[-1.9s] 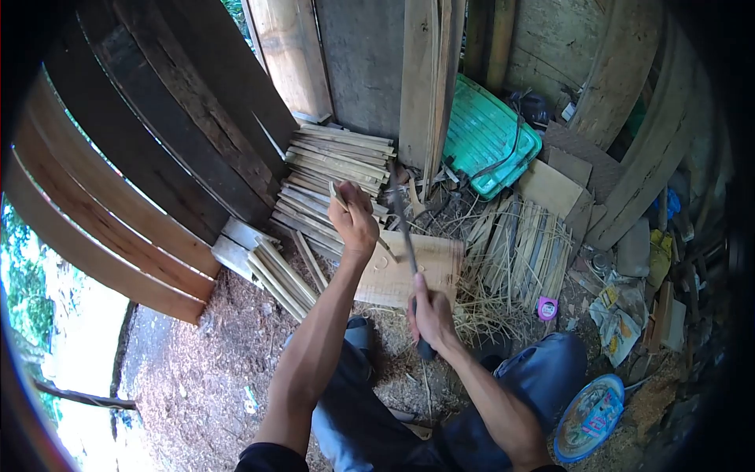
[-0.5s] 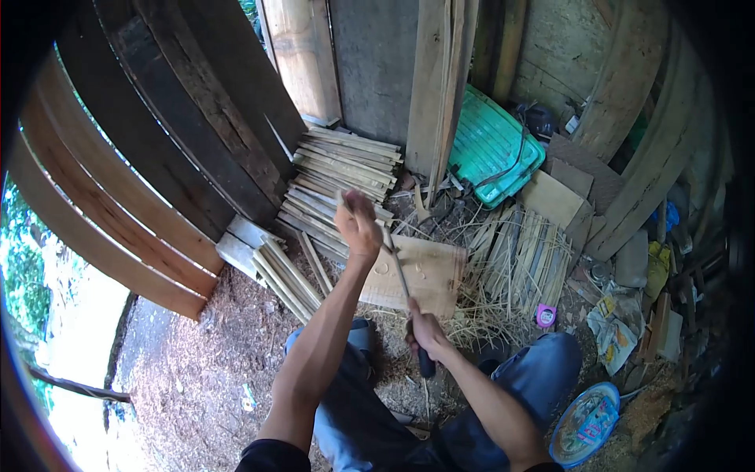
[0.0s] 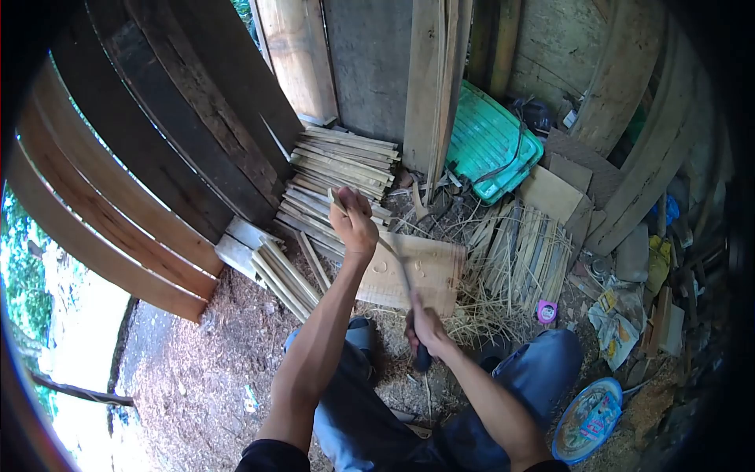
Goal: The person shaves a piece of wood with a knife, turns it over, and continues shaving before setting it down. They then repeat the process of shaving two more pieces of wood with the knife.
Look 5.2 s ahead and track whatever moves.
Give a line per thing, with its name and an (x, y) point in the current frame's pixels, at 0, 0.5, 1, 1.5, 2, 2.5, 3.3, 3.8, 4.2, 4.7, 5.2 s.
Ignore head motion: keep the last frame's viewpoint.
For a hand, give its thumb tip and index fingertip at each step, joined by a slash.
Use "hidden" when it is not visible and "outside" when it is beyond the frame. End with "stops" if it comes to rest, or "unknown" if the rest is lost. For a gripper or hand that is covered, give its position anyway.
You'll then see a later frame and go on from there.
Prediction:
long knife with black handle: (407, 288) (416, 281) (413, 288) (415, 290) (415, 291) (404, 287) (405, 270) (412, 276) (413, 277) (420, 289) (413, 274)
flat bamboo strip: (366, 229) (378, 224) (381, 223) (379, 227) (382, 226) (378, 228) (380, 222) (371, 220) (381, 219) (384, 224) (376, 219)
left hand: (338, 190)/(350, 204) (350, 186)/(364, 204) (357, 181)/(365, 197) (343, 183)/(350, 197) (340, 180)/(348, 199) (330, 185)/(341, 197) (343, 175)/(356, 192) (329, 178)/(344, 193) (345, 176)/(360, 191) (347, 178)/(361, 193) (338, 174)/(354, 188)
right hand: (420, 289)/(413, 323) (421, 287)/(418, 323) (416, 293)/(412, 327) (418, 292)/(412, 323) (417, 293)/(416, 326) (404, 290)/(409, 324) (412, 284)/(411, 317) (415, 280)/(413, 312) (417, 282)/(414, 316) (423, 291)/(421, 321) (419, 283)/(418, 317)

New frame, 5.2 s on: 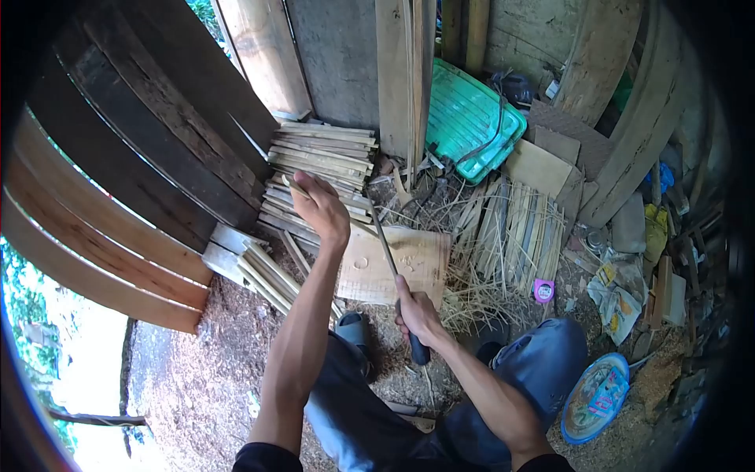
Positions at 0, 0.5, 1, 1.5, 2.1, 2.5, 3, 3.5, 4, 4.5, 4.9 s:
long knife with black handle: (393, 269) (391, 277) (404, 286) (394, 285) (377, 279) (373, 265) (407, 289) (370, 257) (381, 265) (386, 270) (404, 279)
left hand: (297, 174)/(316, 186) (291, 178)/(309, 190) (292, 176)/(310, 192) (294, 174)/(310, 198) (288, 182)/(304, 202) (303, 177)/(318, 199) (303, 173)/(318, 189) (310, 162)/(321, 175) (289, 174)/(307, 196) (294, 177)/(310, 202) (320, 171)/(331, 200)
right hand: (400, 278)/(403, 313) (394, 287)/(403, 316) (404, 288)/(408, 319) (397, 285)/(397, 317) (382, 285)/(388, 314) (387, 282)/(394, 316) (408, 295)/(407, 329) (379, 269)/(385, 312) (388, 274)/(400, 310) (391, 276)/(402, 315) (408, 286)/(414, 317)

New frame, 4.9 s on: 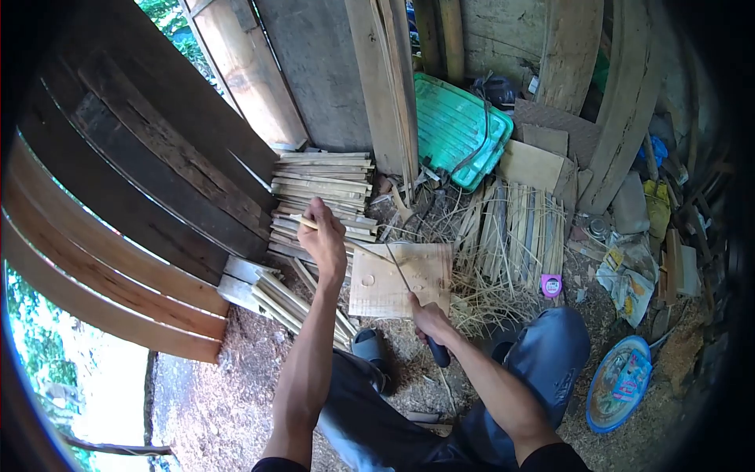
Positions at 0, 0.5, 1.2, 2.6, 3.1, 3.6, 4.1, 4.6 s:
long knife with black handle: (408, 290) (422, 279) (505, 165) (451, 214) (438, 227) (414, 244) (386, 264) (388, 273)
flat bamboo strip: (349, 242) (357, 225) (447, 224) (388, 209) (376, 227) (341, 239) (348, 243) (351, 242)
left hand: (314, 199)/(327, 223) (363, 213)/(350, 207) (441, 244)/(434, 242) (397, 213)/(396, 219) (368, 205)/(363, 205) (302, 197)/(315, 194) (296, 197)/(321, 210) (303, 199)/(327, 213)
right hand: (412, 296)/(422, 325) (410, 288)/(426, 303) (478, 190)/(478, 197) (430, 234)/(435, 238) (425, 251)/(430, 255) (408, 263)/(417, 278) (403, 276)/(400, 315) (402, 280)/(405, 322)

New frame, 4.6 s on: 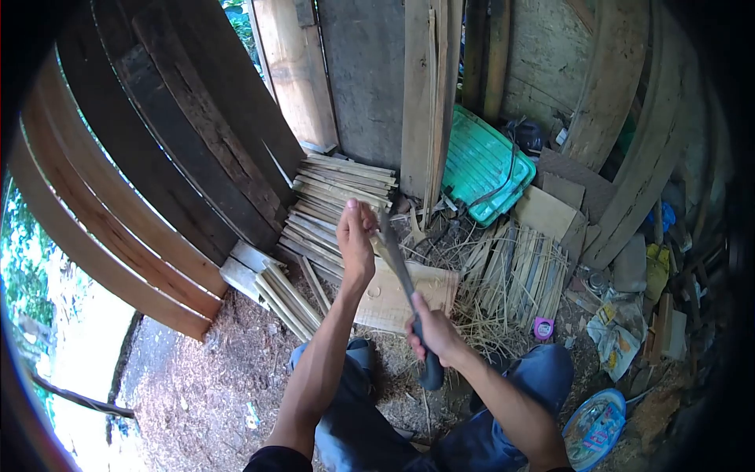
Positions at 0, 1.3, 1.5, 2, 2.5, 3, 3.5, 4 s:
long knife with black handle: (407, 286) (405, 287) (412, 278) (395, 287) (413, 266) (404, 291) (403, 290) (405, 298)
left hand: (347, 201)/(365, 220) (339, 211)/(353, 228) (343, 211)/(361, 227) (331, 212)/(345, 228) (344, 211)/(357, 227) (338, 214)/(354, 228) (337, 214)/(351, 231) (338, 216)/(349, 231)

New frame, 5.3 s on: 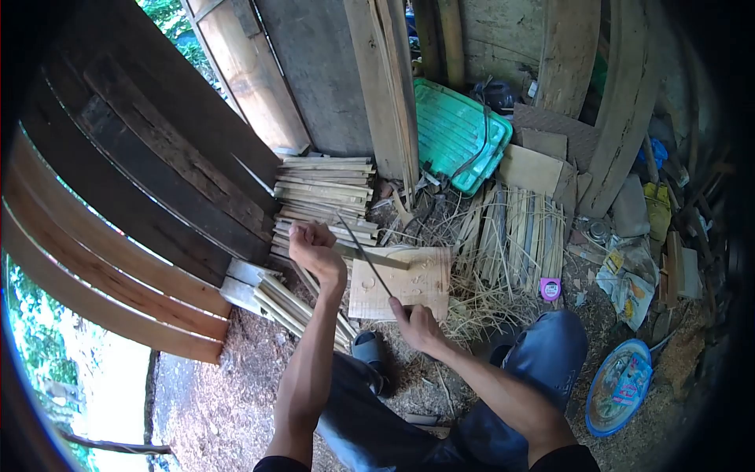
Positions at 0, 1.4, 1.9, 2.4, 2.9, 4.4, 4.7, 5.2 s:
long knife with black handle: (385, 287) (382, 267) (399, 264) (395, 286) (394, 287) (374, 280) (424, 298) (413, 290)
left hand: (293, 227)/(308, 238) (304, 214)/(316, 223) (300, 214)/(312, 222) (302, 213)/(316, 220) (292, 219)/(306, 227) (285, 227)/(301, 232) (293, 225)/(304, 234) (292, 234)/(305, 240)
right hand: (396, 298)/(409, 329) (392, 287)/(402, 320) (409, 281)/(402, 320) (400, 292)/(404, 330) (398, 292)/(400, 332) (384, 292)/(383, 328) (423, 300)/(425, 330) (413, 295)/(412, 329)

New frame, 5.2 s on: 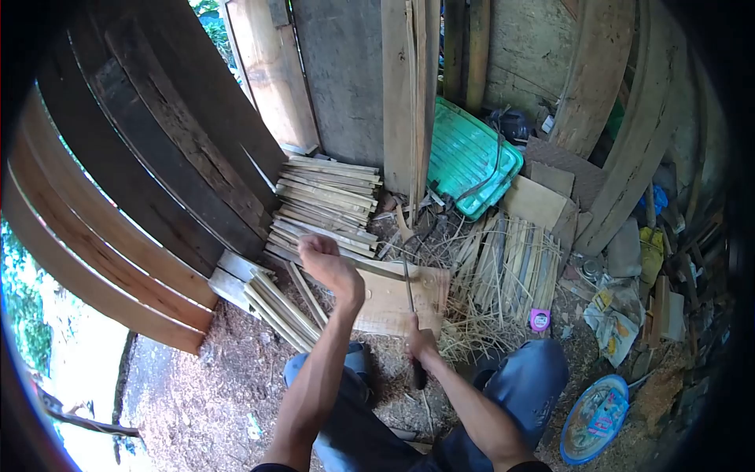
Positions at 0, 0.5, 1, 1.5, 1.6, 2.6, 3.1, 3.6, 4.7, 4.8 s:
long knife with black handle: (412, 308) (415, 308) (413, 308) (390, 284) (391, 279) (429, 315) (476, 225) (454, 236) (424, 285) (402, 303)
flat bamboo strip: (357, 265) (364, 258) (355, 257) (369, 255) (374, 254) (376, 239) (412, 232) (389, 230) (364, 252) (368, 256)
left hand: (307, 240)/(320, 248) (309, 231)/(322, 239) (300, 226)/(311, 235) (322, 217)/(330, 227) (331, 218)/(337, 227) (366, 209)/(369, 208) (410, 218)/(411, 216) (396, 218)/(387, 219) (352, 194)/(363, 227) (351, 192)/(364, 225)
right hand: (411, 313)/(406, 346) (416, 310)/(414, 343) (415, 314)/(415, 346) (395, 296)/(402, 329) (403, 291)/(406, 328) (430, 315)/(434, 335) (453, 248)/(455, 259) (443, 255)/(453, 270) (437, 302)/(418, 335) (417, 312)/(409, 347)

